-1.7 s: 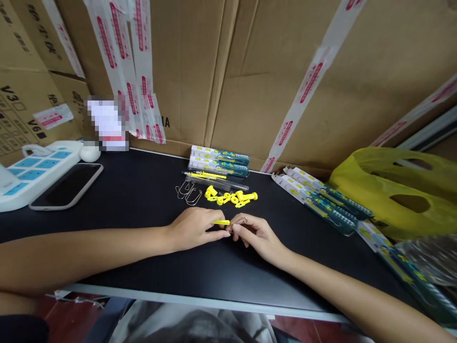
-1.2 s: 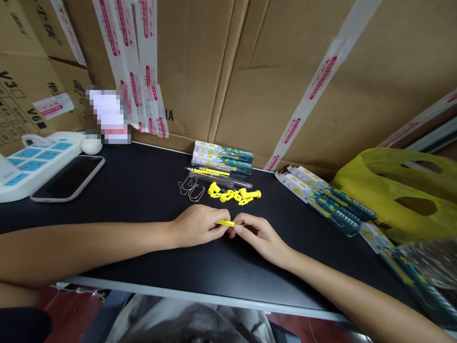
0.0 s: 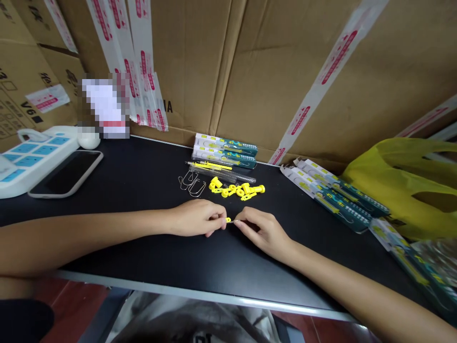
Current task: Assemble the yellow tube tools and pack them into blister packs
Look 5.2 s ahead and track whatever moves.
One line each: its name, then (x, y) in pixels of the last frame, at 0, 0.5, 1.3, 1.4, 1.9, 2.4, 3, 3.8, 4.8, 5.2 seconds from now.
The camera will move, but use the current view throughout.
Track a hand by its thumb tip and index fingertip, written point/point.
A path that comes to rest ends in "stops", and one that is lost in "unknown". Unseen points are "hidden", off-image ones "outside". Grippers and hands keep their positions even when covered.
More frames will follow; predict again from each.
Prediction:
left hand: (226, 222)/(223, 231) (225, 226)/(220, 227) (226, 224)/(217, 223) (227, 226)/(217, 225) (226, 225)/(216, 225) (228, 227)/(217, 227) stops
right hand: (237, 224)/(235, 228) (236, 224)/(241, 231) (237, 226)/(243, 234) (236, 226)/(243, 234) (233, 226)/(240, 235) (234, 225)/(238, 232) (230, 225)/(245, 230) (231, 224)/(239, 235) stops

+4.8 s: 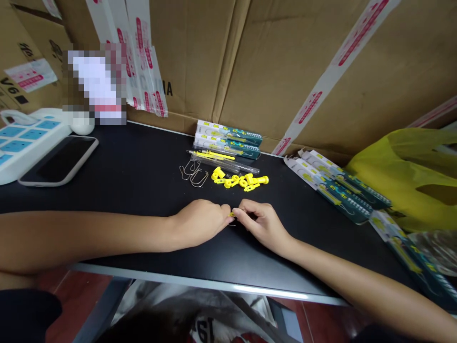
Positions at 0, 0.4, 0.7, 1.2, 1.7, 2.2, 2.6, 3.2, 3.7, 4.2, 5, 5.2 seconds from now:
left hand: (229, 218)/(219, 219) (230, 216)/(218, 219) (230, 219)/(220, 222) (230, 219)/(221, 221) (227, 221)/(218, 223) (223, 224)/(218, 225) (229, 228)/(219, 226) (228, 224)/(219, 226) stops
right hand: (234, 211)/(243, 225) (234, 212)/(243, 225) (233, 212)/(242, 226) (234, 211)/(243, 224) (237, 223)/(243, 225) (235, 221)/(244, 227) (233, 221)/(245, 223) (234, 220)/(248, 225) (233, 219)/(246, 223) (232, 218)/(245, 223) (241, 214)/(247, 225) (239, 222)/(248, 228)

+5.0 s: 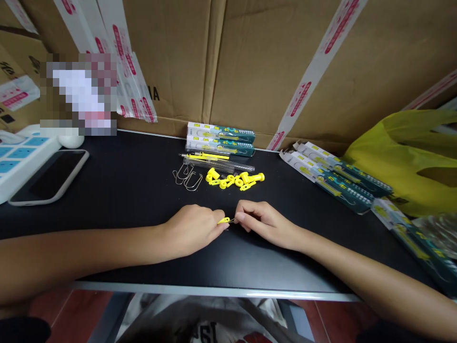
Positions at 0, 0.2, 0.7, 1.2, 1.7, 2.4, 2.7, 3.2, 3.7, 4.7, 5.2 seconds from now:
yellow tube tool with metal spring: (223, 220) (223, 221) (226, 225) (228, 225) (228, 226) (229, 226) (228, 227) (226, 222) (227, 223) (230, 229) (227, 225)
metal wire hook: (233, 220) (232, 221) (232, 229) (232, 226) (230, 228) (232, 231) (230, 230) (233, 223) stops
left hand: (225, 224)/(214, 227) (225, 224)/(214, 227) (226, 229)/(216, 228) (226, 229)/(215, 230) (225, 228)/(217, 231) (226, 228)/(216, 231) (225, 230)/(216, 232) (225, 227)/(215, 229) (225, 228)/(216, 228) (229, 234)/(216, 231) (226, 228)/(217, 229)
right hand: (236, 216)/(244, 226) (235, 224)/(245, 229) (236, 231)/(253, 240) (235, 226)/(248, 236) (231, 222)/(245, 234) (230, 222)/(245, 234) (230, 224)/(247, 235) (234, 226)/(240, 231) (234, 227)/(240, 230) (228, 222)/(242, 225) (233, 220)/(243, 224)

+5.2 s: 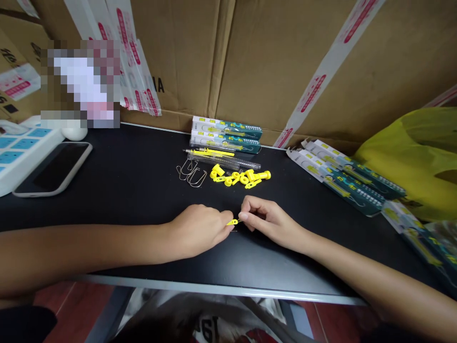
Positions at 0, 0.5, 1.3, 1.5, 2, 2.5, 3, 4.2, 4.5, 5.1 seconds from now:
yellow tube tool with metal spring: (231, 223) (232, 221) (233, 221) (233, 221) (233, 220) (234, 221) (233, 220) (236, 222) (233, 218) (226, 187)
metal wire hook: (239, 223) (238, 223) (236, 225) (236, 225) (236, 225) (236, 225) (236, 222) (245, 226) (252, 217) (252, 221)
left hand: (230, 226)/(220, 227) (229, 225)/(220, 225) (230, 226)/(219, 226) (229, 225)/(219, 226) (224, 225)/(219, 228) (226, 226)/(226, 225) (231, 225)/(228, 230) (239, 227)/(248, 202) (242, 200)/(244, 190) (220, 151)/(229, 156)
right hand: (238, 218)/(248, 223) (240, 225)/(251, 228) (235, 224)/(243, 226) (235, 226)/(245, 226) (234, 220)/(246, 224) (234, 221)/(246, 226) (236, 222)/(245, 228) (241, 236)/(243, 220) (246, 218)/(247, 214) (241, 205)/(249, 209)

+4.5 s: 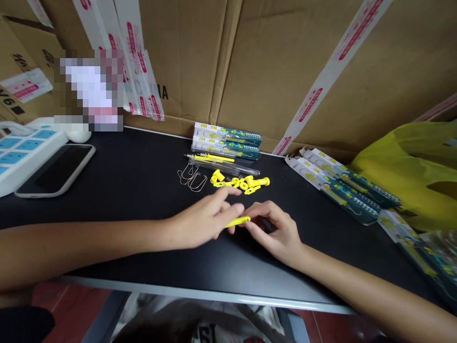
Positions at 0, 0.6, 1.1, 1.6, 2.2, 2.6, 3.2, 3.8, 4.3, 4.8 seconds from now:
yellow tube tool with metal spring: (233, 223) (227, 193) (227, 187) (217, 182) (216, 210) (217, 222) (215, 226) stops
metal wire hook: (251, 223) (251, 227) (250, 223) (232, 213) (180, 245) (175, 247) (171, 246) (174, 246) stops
left hand: (241, 206)/(243, 196) (221, 158)/(230, 162) (225, 169)/(229, 166) (218, 157)/(221, 156) (230, 191)/(235, 205) (241, 205)/(237, 219) (242, 209)/(236, 224) (237, 201)/(234, 212) (242, 208)/(235, 216) (242, 210)/(235, 216)
right hand: (245, 224)/(247, 219) (240, 211)/(248, 215) (243, 208)/(244, 210) (247, 203)/(239, 213) (259, 188)/(249, 200) (256, 194)/(250, 195) (239, 186)/(238, 188) (252, 201)/(255, 196) (254, 203)/(254, 203) (252, 205)/(252, 205)

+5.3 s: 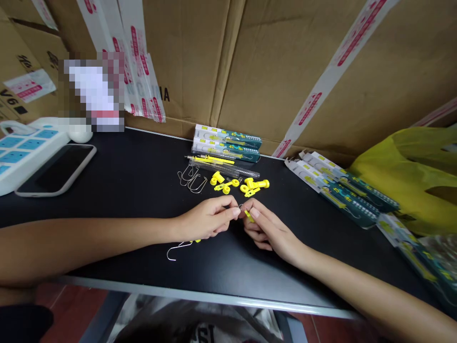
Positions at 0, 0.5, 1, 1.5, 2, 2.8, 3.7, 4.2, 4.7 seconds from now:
metal wire hook: (174, 250) (170, 255) (169, 257) (170, 257) (169, 256) (170, 258) stops

